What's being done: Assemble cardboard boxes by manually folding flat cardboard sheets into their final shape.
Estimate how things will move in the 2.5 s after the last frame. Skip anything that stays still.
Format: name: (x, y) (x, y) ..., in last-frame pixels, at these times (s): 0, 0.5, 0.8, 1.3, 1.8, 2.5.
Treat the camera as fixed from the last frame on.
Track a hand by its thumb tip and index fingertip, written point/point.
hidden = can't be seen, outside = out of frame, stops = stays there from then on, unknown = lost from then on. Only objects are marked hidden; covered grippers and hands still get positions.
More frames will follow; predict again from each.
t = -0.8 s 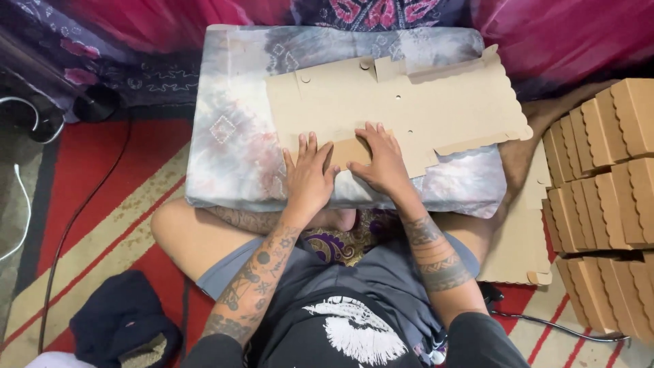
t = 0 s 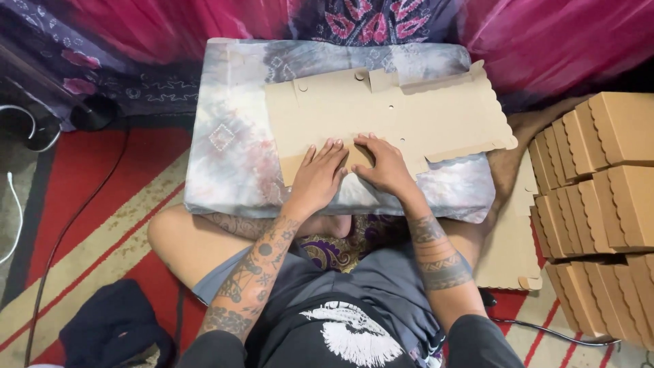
right hand: (354, 169)/(354, 140) (361, 172)/(360, 144) (354, 169)/(362, 136) (358, 171)/(360, 139) (364, 169)/(367, 134) (369, 175)/(367, 146)

